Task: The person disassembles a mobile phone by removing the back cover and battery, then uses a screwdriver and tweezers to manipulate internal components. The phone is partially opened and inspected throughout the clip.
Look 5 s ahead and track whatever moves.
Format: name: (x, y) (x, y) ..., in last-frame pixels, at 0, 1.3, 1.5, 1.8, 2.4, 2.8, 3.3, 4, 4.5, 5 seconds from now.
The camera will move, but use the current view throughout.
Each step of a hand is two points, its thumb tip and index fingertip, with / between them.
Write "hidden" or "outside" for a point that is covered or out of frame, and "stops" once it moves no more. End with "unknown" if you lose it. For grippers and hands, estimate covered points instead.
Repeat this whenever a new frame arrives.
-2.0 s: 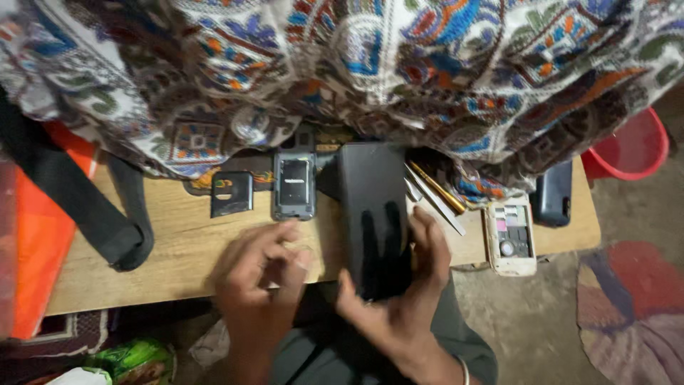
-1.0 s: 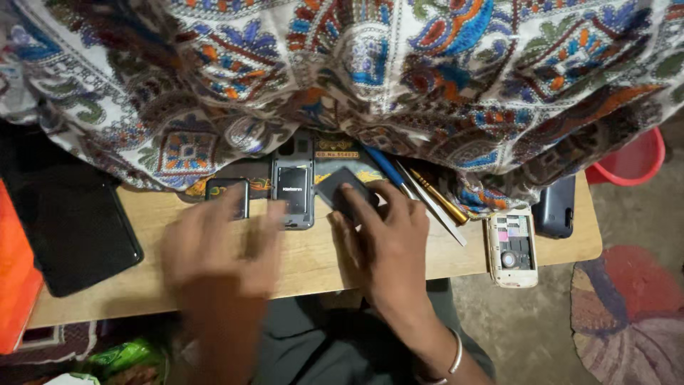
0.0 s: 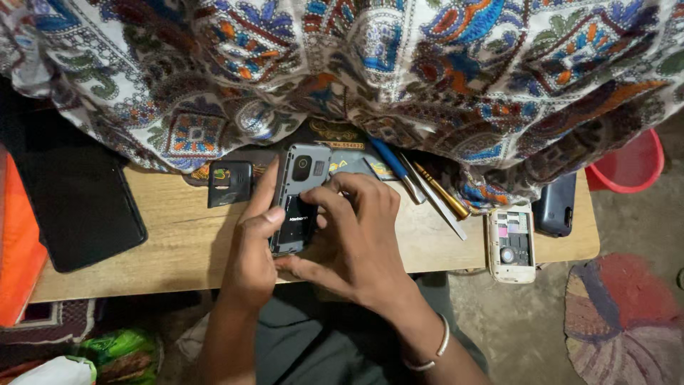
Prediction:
grey feature phone body: (299, 199) (291, 201) (282, 207) (274, 205) (273, 204) (270, 206) (277, 210) (321, 204) (310, 209) (311, 208)
silver metal tweezers: (436, 203) (422, 177) (420, 184) (438, 187) (440, 235) (464, 239) (395, 229) (375, 226) (373, 231) (355, 235)
left hand: (275, 209)/(294, 155) (260, 194)/(295, 160) (259, 196)/(294, 162) (257, 196)/(291, 160) (259, 197)/(301, 165) (256, 194)/(288, 153) (263, 198)/(293, 159) (256, 204)/(285, 166) (259, 206)/(291, 161) (266, 202)/(294, 164)
right hand: (283, 265)/(313, 192) (430, 210)/(442, 190) (428, 213)/(442, 196) (448, 218)/(457, 210) (448, 258)/(453, 228) (479, 251)/(479, 228) (369, 234)/(378, 214) (362, 228)/(368, 212) (354, 235)/(365, 216) (340, 231)/(357, 217)

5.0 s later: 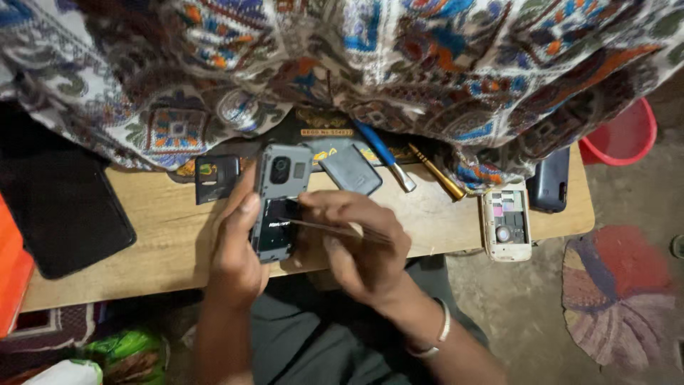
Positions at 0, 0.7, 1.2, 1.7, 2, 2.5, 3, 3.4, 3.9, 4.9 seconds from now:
grey feature phone body: (280, 203) (295, 210) (287, 207) (289, 205) (273, 194) stops
black Karbonn battery: (278, 225) (290, 235) (284, 230) (287, 230) (277, 216) (283, 199) (378, 199) (374, 202) stops
silver metal tweezers: (340, 229) (371, 173) (340, 235) (355, 200) (370, 167) (319, 198) (409, 200) (299, 232) (395, 190) (365, 205)
left hand: (248, 200)/(276, 160) (277, 199)/(295, 159) (260, 195)/(277, 157) (263, 192)/(284, 159) (234, 184)/(266, 147) (223, 184)/(258, 143) (224, 189)/(255, 146) (226, 192)/(262, 150) (229, 193)/(256, 144) (236, 192)/(262, 150)
right hand: (325, 225)/(340, 210) (352, 190)/(353, 170) (329, 224)/(342, 203) (324, 212)/(336, 191) (352, 181)/(355, 168) (318, 204)/(318, 179) (396, 196)/(407, 175) (306, 236)/(303, 199) (386, 195)/(391, 171) (366, 212)/(354, 190)

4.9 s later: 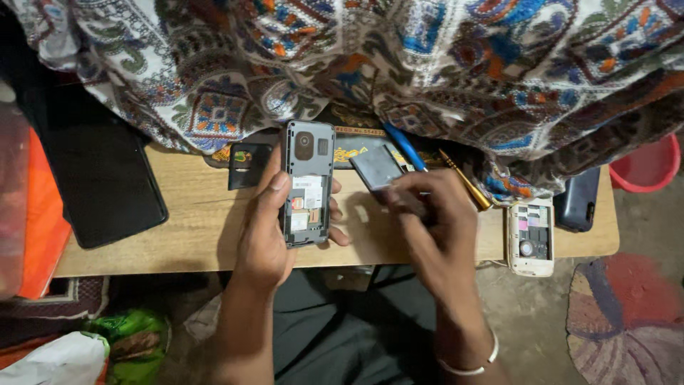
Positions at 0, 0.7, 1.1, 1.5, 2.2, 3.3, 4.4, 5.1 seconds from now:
grey feature phone body: (307, 184) (312, 190) (312, 193) (311, 191) (328, 203) (327, 221) stops
silver metal tweezers: (404, 203) (484, 208) (485, 224) (482, 224) (420, 213) (448, 189) stops
gold screwdriver: (465, 181) (465, 181) (465, 181) (465, 181) (465, 181) (471, 176) (442, 252) (406, 240)
left hand: (278, 178)/(303, 139) (281, 183)/(314, 147) (275, 183)/(317, 149) (260, 183)/(311, 147) (342, 227)/(288, 150) (338, 253)/(317, 183) (333, 256)/(318, 193) (332, 253)/(312, 188)
right hand: (404, 210)/(396, 186) (467, 211)/(461, 210) (469, 221)/(462, 226) (468, 218)/(459, 224) (429, 237)/(439, 220) (472, 196)/(481, 183) (425, 269)/(474, 266) (391, 252)/(436, 250)

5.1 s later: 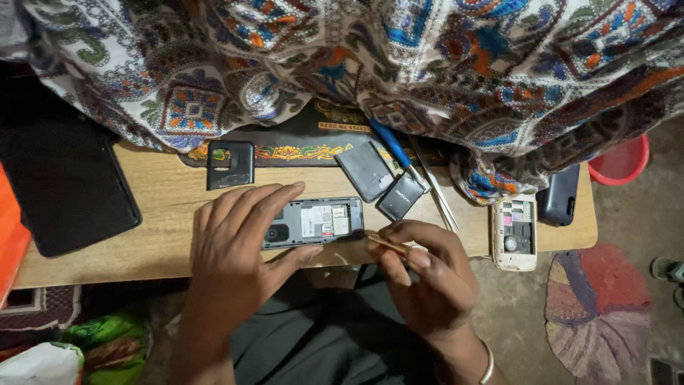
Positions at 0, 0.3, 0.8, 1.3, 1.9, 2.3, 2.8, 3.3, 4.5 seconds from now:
grey feature phone body: (310, 222) (309, 221) (309, 221) (309, 222) (309, 222) (310, 220) (309, 221) (311, 220) (327, 212)
gold screwdriver: (395, 246) (396, 235) (396, 238) (396, 238) (398, 235) (400, 230) (401, 229) (399, 239) (451, 216)
left hand: (318, 253)/(296, 187) (315, 250)/(295, 185) (314, 252)/(295, 186) (317, 251)/(295, 187) (317, 251)/(296, 188) (315, 250)/(297, 188) (313, 250)/(297, 188) (317, 250)/(297, 189) (384, 232)/(379, 217)
right hand: (379, 251)/(425, 249) (378, 254)/(424, 236) (385, 252)/(422, 237) (390, 248)/(435, 239) (387, 249)/(435, 228) (386, 241)/(434, 233) (386, 241)/(432, 229) (372, 251)/(431, 250) (428, 231)/(514, 202)

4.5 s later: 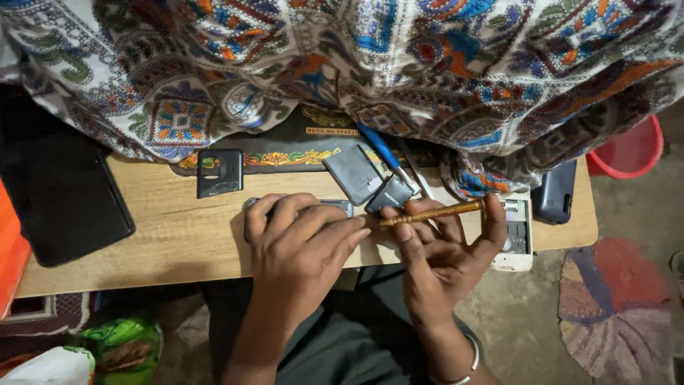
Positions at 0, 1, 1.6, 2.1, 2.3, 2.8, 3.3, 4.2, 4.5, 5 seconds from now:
grey feature phone body: (305, 214) (288, 223) (284, 224) (280, 227) (281, 226) (279, 226) (280, 225) (296, 224) (299, 232) (299, 226)
gold screwdriver: (432, 214) (403, 227) (341, 246) (309, 266) (317, 250) (308, 240) (312, 243) (334, 251) (342, 266) (341, 255)
left hand: (362, 232)/(357, 218) (318, 256)/(279, 183) (301, 261)/(282, 194) (296, 261)/(282, 198) (298, 258)/(281, 199) (291, 261)/(281, 197) (296, 257)/(280, 198) (311, 250)/(290, 199) stops
right hand: (409, 230)/(493, 198) (377, 241)/(457, 219) (326, 257)/(367, 251) (298, 275)/(306, 269) (298, 269)/(325, 255) (294, 261)/(317, 235) (299, 255)/(313, 238) (307, 256)/(343, 253) (315, 253)/(348, 263) (313, 266)/(346, 259)

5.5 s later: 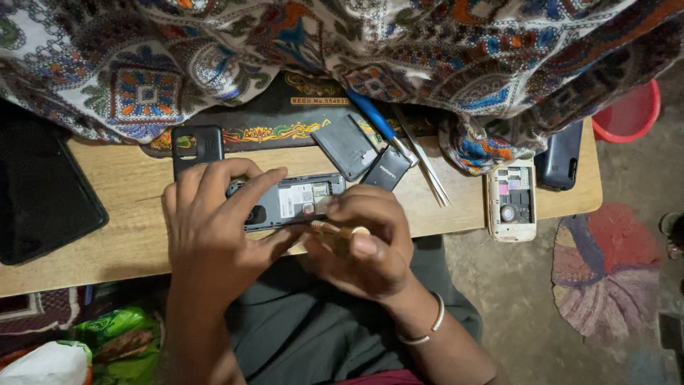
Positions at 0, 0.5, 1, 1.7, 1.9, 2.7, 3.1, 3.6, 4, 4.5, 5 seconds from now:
grey feature phone body: (289, 201) (287, 203) (283, 202) (328, 208) (328, 208) (261, 204) stops
gold screwdriver: (338, 232) (340, 223) (373, 201) (502, 188) (501, 188) (325, 162) (301, 174) (303, 164) (304, 157) (303, 167) (313, 160)
left hand: (306, 231)/(281, 173) (306, 231)/(280, 174) (306, 238)/(280, 176) (336, 189)/(334, 174) (350, 175)/(349, 150) (293, 234)/(257, 176) (278, 236)/(258, 177) (283, 237)/(255, 180) (281, 238)/(254, 181) (286, 234)/(257, 179) (287, 238)/(253, 182)
right hand: (304, 250)/(355, 230) (316, 234)/(369, 228) (351, 218)/(428, 179) (484, 189)/(591, 202) (476, 190)/(583, 202) (313, 186)/(346, 146) (294, 186)/(311, 161) (303, 174)/(315, 140) (301, 175)/(315, 144) (310, 177)/(324, 149) (307, 175)/(326, 148)

